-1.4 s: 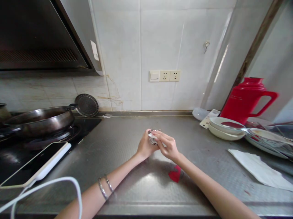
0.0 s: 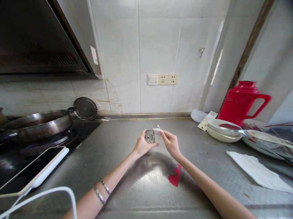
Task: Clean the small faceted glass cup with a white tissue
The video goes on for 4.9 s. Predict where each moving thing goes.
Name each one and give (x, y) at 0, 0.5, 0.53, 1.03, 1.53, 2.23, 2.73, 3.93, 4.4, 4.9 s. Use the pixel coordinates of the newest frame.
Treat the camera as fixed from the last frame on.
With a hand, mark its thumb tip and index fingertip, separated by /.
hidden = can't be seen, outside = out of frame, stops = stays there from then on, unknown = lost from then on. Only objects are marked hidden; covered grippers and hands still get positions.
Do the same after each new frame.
small faceted glass cup: (150, 136) (150, 140) (150, 140) (147, 140) (150, 143) (148, 139) (151, 141) (153, 144) (153, 144) hidden
small folded white tissue: (157, 130) (156, 130) (155, 130) (150, 138) (147, 139) (148, 141) (152, 133) (154, 133) (152, 137) (153, 139)
left hand: (158, 144)/(151, 133) (158, 147)/(151, 136) (158, 147)/(151, 136) (156, 146)/(149, 137) (159, 148)/(155, 137) (156, 146)/(150, 136) (160, 146)/(154, 142) (161, 154)/(152, 137) (161, 154)/(154, 138) unknown
right hand: (161, 132)/(157, 133) (158, 133)/(154, 132) (158, 134)/(154, 133) (154, 140)/(148, 138) (151, 143)/(145, 141) (154, 143)/(148, 140) (156, 138)/(150, 134) (156, 134)/(153, 138) (157, 140)/(151, 138) (159, 140)/(152, 139)

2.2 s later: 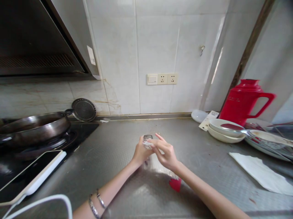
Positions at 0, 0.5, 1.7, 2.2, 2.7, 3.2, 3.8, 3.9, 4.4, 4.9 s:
small faceted glass cup: (148, 141) (151, 143) (152, 146) (152, 146) hidden hidden (151, 145) (152, 145) (150, 144) (152, 148)
small folded white tissue: (147, 144) (152, 135) (153, 135) (152, 139) (153, 141) (152, 139) (160, 132) (156, 133) (154, 142) (150, 145)
left hand: (156, 148)/(149, 138) (160, 149)/(154, 143) (161, 157)/(152, 139) (161, 156)/(154, 140) unknown
right hand: (154, 146)/(147, 143) (156, 140)/(150, 136) (156, 136)/(153, 140) (157, 142)/(150, 140) (159, 142)/(152, 141) (156, 142)/(149, 140) (164, 134)/(159, 137) (161, 135)/(156, 137) (158, 142)/(153, 144) (155, 144)/(148, 143)

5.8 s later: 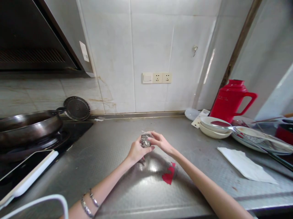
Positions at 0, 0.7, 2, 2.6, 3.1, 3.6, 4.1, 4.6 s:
small folded white tissue: (146, 133) (147, 133) (153, 129) (147, 137) (151, 130) (144, 141) (154, 131) (148, 134)
left hand: (153, 147)/(149, 137) (152, 152)/(145, 133) (151, 151)/(144, 134) (154, 156)/(150, 139) (152, 151)/(145, 135) (152, 151)/(146, 136) (155, 150)/(149, 141) (154, 148)/(148, 139)
right hand: (148, 139)/(144, 136) (147, 137)/(144, 136) (156, 130)/(151, 132) (151, 140)/(145, 139) (154, 135)/(148, 133) (148, 145)/(141, 143) (158, 130)/(154, 131) (152, 136)/(147, 136)

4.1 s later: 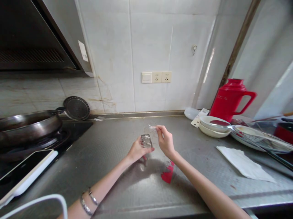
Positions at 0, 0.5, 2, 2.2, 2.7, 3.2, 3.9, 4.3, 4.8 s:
small folded white tissue: (153, 130) (147, 134) (147, 134) (145, 136) (149, 134) (147, 134) (147, 132) (150, 131) (148, 134)
left hand: (154, 149)/(148, 140) (153, 147)/(147, 138) (153, 146)/(148, 140) (151, 143)/(149, 140) (151, 141)/(148, 139) (148, 138)/(150, 144) (152, 150)/(145, 134) (155, 151)/(145, 134) (154, 153)/(146, 135)
right hand: (157, 130)/(153, 130) (151, 136)/(146, 135) (151, 135)/(146, 134) (149, 139)/(144, 137) (152, 130)/(146, 130) (143, 152)/(145, 128) (144, 141)/(144, 130) (152, 131)/(148, 132) (152, 134)/(148, 137)

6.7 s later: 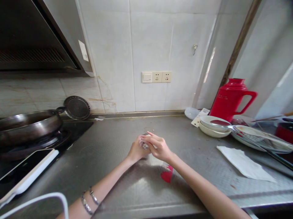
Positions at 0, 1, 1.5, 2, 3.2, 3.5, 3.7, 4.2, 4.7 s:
small faceted glass cup: (145, 142) (146, 140) (142, 138) (145, 143) (143, 137) (143, 137) (144, 138) (142, 136) (144, 139)
small folded white tissue: (143, 142) (149, 130) (145, 137) (142, 138) (143, 139) (146, 139) (149, 132) (150, 135) (146, 131)
left hand: (152, 149)/(149, 138) (155, 147)/(149, 141) (152, 144)/(148, 141) (153, 150)/(149, 138) (151, 144)/(148, 138) (150, 143)/(147, 137) (152, 143)/(148, 138) (151, 141)/(147, 139) (151, 139)/(148, 141)
right hand: (148, 142)/(140, 140) (153, 133)/(148, 132) (148, 139)/(144, 140) (147, 140)/(140, 139) (147, 144)/(140, 141) (149, 138)/(144, 139) (153, 132)/(149, 132) (153, 133)/(150, 134) (147, 147)/(144, 130)

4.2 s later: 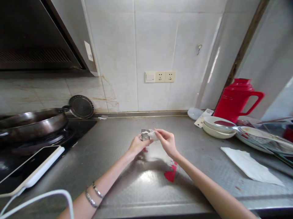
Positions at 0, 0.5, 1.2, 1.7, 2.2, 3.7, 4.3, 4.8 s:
small faceted glass cup: (145, 135) (147, 138) (150, 136) (147, 136) (150, 140) stops
small folded white tissue: (153, 134) (150, 131) (154, 130) (152, 132) (150, 132) (151, 130) (146, 137) (148, 134)
left hand: (154, 140)/(150, 138) (154, 138)/(151, 141) (154, 151)/(144, 125) (155, 147)/(149, 130) (158, 151)/(150, 134) (155, 147)/(148, 134) (155, 145)/(152, 138) (155, 146)/(151, 139)
right hand: (156, 132)/(153, 133) (150, 146)/(147, 129) (149, 139)/(149, 130) (153, 132)/(148, 130) (155, 131)/(150, 132) (155, 133)/(150, 131) (153, 140)/(145, 138) (154, 137)/(146, 135)

